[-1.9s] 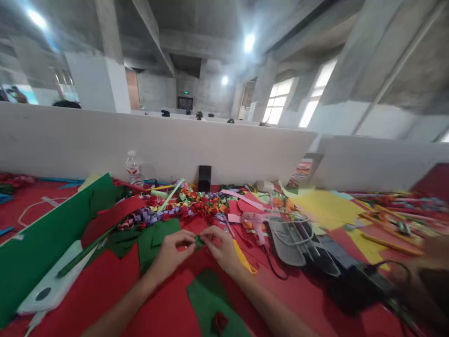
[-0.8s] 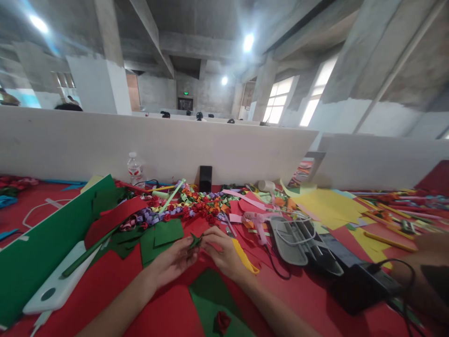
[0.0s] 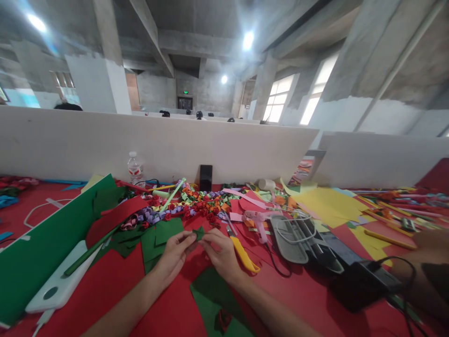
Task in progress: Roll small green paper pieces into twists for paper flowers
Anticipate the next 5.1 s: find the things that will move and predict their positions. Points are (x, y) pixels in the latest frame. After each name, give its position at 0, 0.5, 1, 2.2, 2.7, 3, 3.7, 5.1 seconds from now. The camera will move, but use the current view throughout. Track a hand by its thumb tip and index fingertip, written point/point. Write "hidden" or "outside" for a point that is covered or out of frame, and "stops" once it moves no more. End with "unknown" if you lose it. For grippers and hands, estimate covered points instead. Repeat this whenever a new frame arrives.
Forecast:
right hand: (201, 240)/(199, 245) (202, 236)/(200, 233) (203, 238)/(200, 236) (202, 242)/(204, 239) (205, 239)/(202, 237) (204, 237)/(203, 238) (205, 232)/(206, 236) (202, 236)/(202, 237)

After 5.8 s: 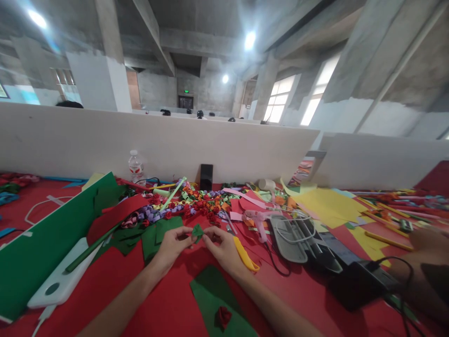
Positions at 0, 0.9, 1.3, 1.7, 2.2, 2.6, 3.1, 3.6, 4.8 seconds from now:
right hand: (204, 236)/(202, 237) (203, 237)/(201, 240) (203, 236)/(202, 240) (204, 236)/(202, 238) (205, 234)/(205, 237) (205, 232)/(203, 241) (206, 232)/(207, 243) (204, 237)/(199, 235) (206, 231)/(205, 247)

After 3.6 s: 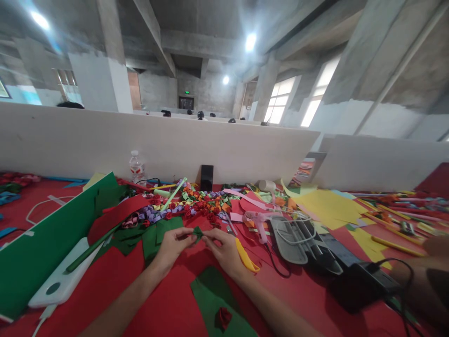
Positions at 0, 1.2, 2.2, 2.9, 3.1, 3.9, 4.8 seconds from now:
right hand: (204, 237)/(199, 235) (206, 231)/(205, 247) (205, 232)/(202, 240) (205, 238)/(200, 238) (204, 238)/(200, 238) (203, 238)/(201, 240) (204, 239)/(202, 243)

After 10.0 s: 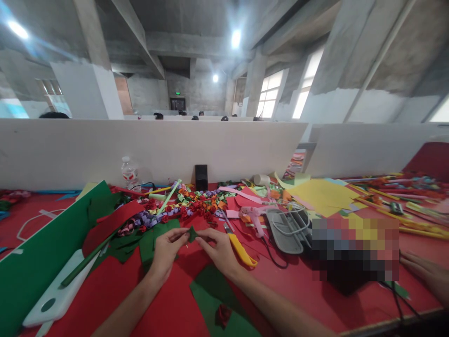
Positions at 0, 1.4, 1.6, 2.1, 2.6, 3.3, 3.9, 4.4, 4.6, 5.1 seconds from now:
left hand: (190, 234)/(188, 229) (190, 237)/(192, 234) (191, 237)/(191, 235) (190, 233)/(193, 234) (191, 235)/(191, 232) (191, 239)/(190, 232) (190, 238)/(189, 235) (191, 240)/(195, 240) (195, 242)/(196, 241) (195, 240)/(197, 244)

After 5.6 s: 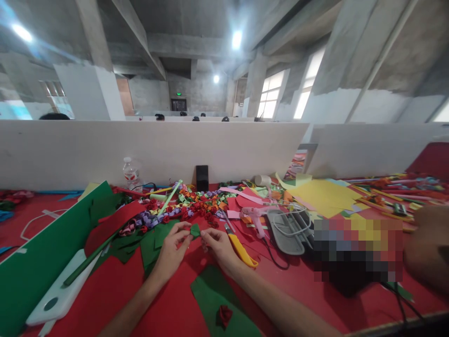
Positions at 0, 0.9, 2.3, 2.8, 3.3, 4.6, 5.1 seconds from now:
right hand: (202, 231)/(201, 240) (200, 233)/(199, 239) (201, 233)/(201, 240) (199, 238)/(196, 232) (201, 236)/(198, 232) (200, 233)/(197, 240) (201, 234)/(200, 239)

